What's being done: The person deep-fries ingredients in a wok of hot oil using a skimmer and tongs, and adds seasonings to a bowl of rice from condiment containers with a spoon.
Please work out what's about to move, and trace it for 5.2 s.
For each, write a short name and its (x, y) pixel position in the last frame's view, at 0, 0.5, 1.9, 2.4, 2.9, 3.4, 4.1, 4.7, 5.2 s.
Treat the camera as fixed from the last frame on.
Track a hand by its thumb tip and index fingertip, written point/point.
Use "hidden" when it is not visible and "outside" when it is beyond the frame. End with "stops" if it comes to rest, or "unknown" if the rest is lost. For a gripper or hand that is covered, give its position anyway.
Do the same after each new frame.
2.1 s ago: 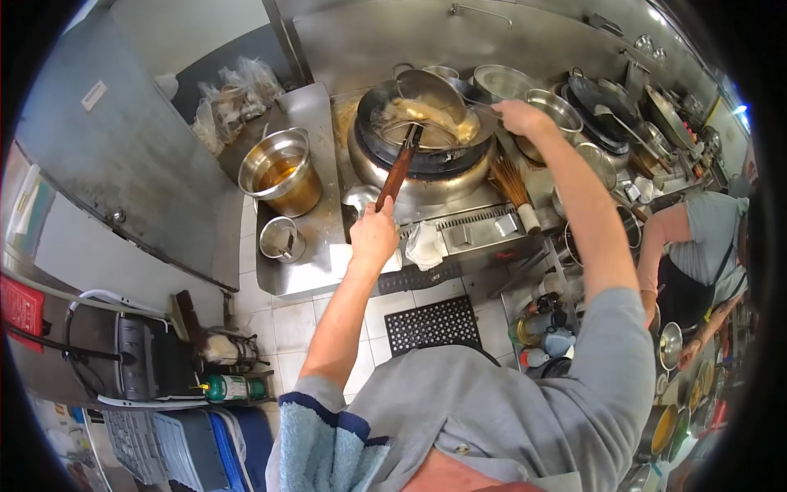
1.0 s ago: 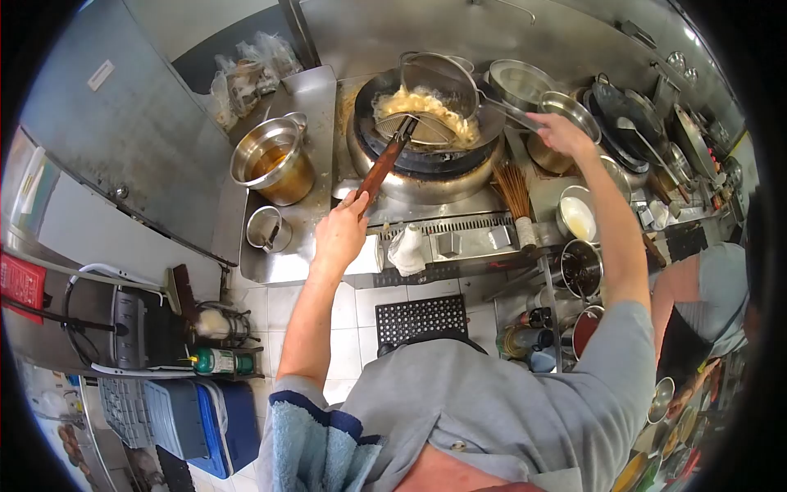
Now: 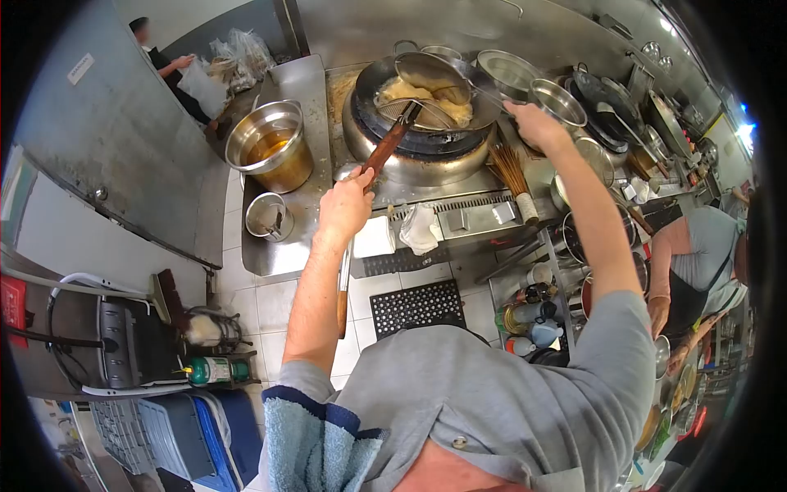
wooden-handled mesh skimmer: (411, 113) (418, 111) (419, 112) (439, 108) (439, 107) (423, 110) stops
metal-handled mesh strainer: (434, 77) (432, 68) (472, 45) (494, 59) (459, 62) (460, 66) (454, 76) (443, 71) (441, 57)
pale battered food strips: (424, 98) (430, 93) (436, 93) (436, 93) (445, 92) (435, 90) (427, 93) (438, 93) (438, 90)
left hand: (368, 196)/(369, 171) (376, 196)/(376, 172) (382, 213)/(388, 187) (394, 212)/(403, 183) (396, 199)/(404, 175) (377, 199)/(387, 174) (375, 204)/(381, 180) (373, 202)/(379, 180) (371, 199)/(376, 178)
right hand: (529, 118)/(507, 96) (522, 90)/(498, 73) (542, 115)/(530, 97) (542, 124)/(538, 106) (548, 120)/(536, 100) (565, 140)/(546, 112) (544, 133)/(531, 108) (521, 85)/(506, 76) (554, 92)/(524, 70)

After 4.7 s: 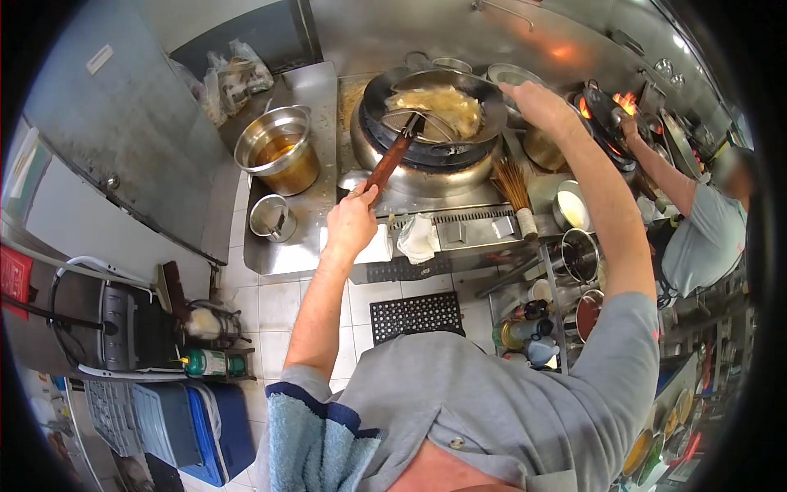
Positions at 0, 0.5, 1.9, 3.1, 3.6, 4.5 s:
wooden-handled mesh skimmer: (414, 124) (415, 121) (417, 117) (418, 121) (426, 114) (396, 111)
metal-handled mesh strainer: (443, 84) (441, 69) (451, 80) (467, 92) (479, 84) (487, 100)
left hand: (368, 209)/(375, 188) (366, 206)/(372, 186) (365, 205)/(372, 184) (359, 202)/(366, 176) (361, 182)/(362, 159) (359, 151)/(359, 154)
right hand: (519, 99)/(505, 89) (553, 106)/(522, 84) (535, 129)/(525, 114) (564, 145)/(550, 124) (563, 145)/(549, 126) (500, 188)/(507, 169)

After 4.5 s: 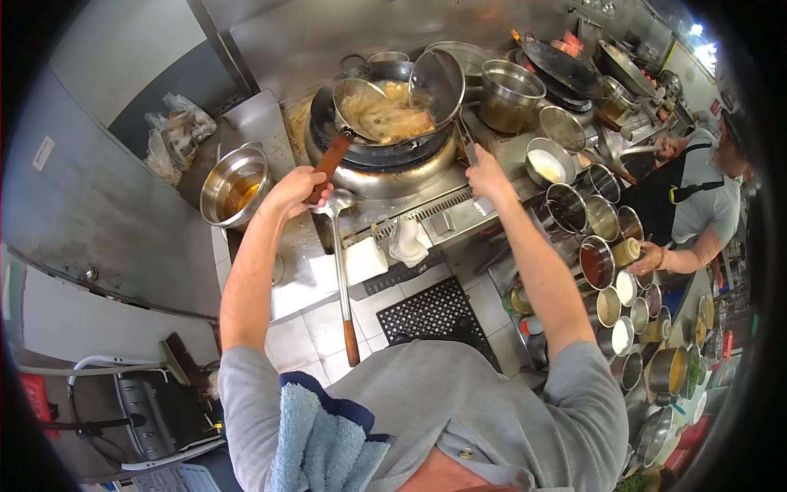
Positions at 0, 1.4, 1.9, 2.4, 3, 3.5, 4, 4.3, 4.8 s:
wooden-handled mesh skimmer: (352, 123) (374, 131) (390, 135) (392, 124) (443, 95) (534, 57) (518, 52) (472, 49) (341, 93)
metal-handled mesh strainer: (438, 86) (426, 68) (435, 71) (451, 62) (490, 38) (561, 57) (553, 58) (538, 45) (446, 63)
golden-brown fried chunks: (412, 123) (418, 115) (426, 116) (429, 105) (448, 80) (534, 69) hidden hidden hidden
left hand: (326, 174)/(327, 177) (376, 179)/(374, 181) (369, 162)/(372, 168) (384, 162)/(386, 164) (436, 145)/(437, 149) (531, 118)/(526, 111) (516, 120)/(510, 108) (478, 124)/(468, 111) (364, 167)/(349, 155)
right hand: (475, 169)/(476, 148) (466, 168)/(471, 138) (466, 175)/(473, 146) (476, 163)/(484, 137) (525, 138)/(526, 115) (574, 135)/(577, 122) (570, 133)/(572, 121) (559, 127)/(558, 112) (482, 122)/(478, 110)

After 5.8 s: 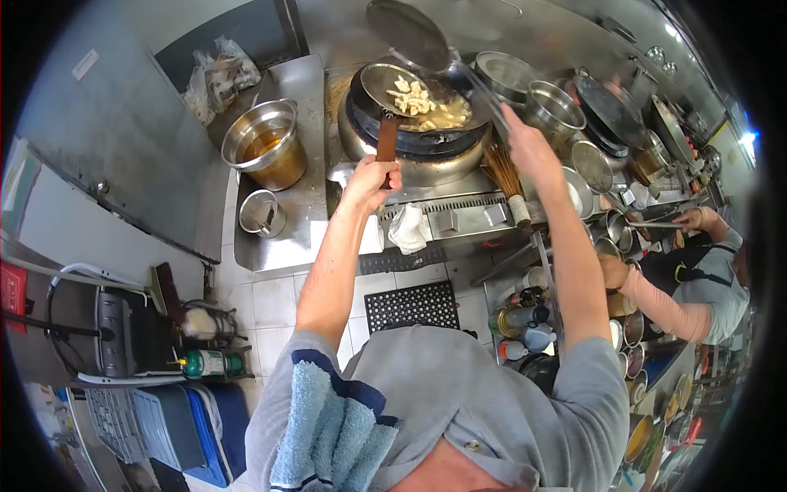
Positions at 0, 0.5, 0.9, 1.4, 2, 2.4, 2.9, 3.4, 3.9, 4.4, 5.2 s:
wooden-handled mesh skimmer: (389, 106) (396, 101) (401, 110) (397, 86) (379, 81) (402, 76) (394, 72) (409, 78) (398, 81) (421, 81) (437, 96)
metal-handled mesh strainer: (409, 34) (433, 36) (417, 48) (448, 74) (506, 71) (502, 68) (479, 56) (500, 74) (485, 81) (507, 69) (505, 71)
pale battered food strips: (412, 96) (415, 89) (418, 100) (420, 102) (435, 105) (435, 105) (435, 105) (435, 105) (435, 105) (435, 105) (445, 112)
left hand: (397, 165)/(395, 163) (403, 164)/(401, 161) (409, 171)/(407, 172) (396, 163)/(391, 153) (372, 159)/(366, 148) (393, 150)/(384, 136) (375, 146)/(371, 134) (385, 153)/(382, 140) (376, 155)/(373, 137) (376, 161)/(380, 136) (391, 178)/(392, 152)
right hand: (518, 146)/(507, 108) (537, 155)/(527, 116) (518, 142)/(510, 112) (532, 170)/(527, 143) (540, 148)/(541, 131) (525, 147)/(527, 133) (522, 138)/(521, 120) (530, 146)/(532, 134) (506, 139)/(505, 135) (534, 141)/(532, 126) (522, 145)/(515, 130)

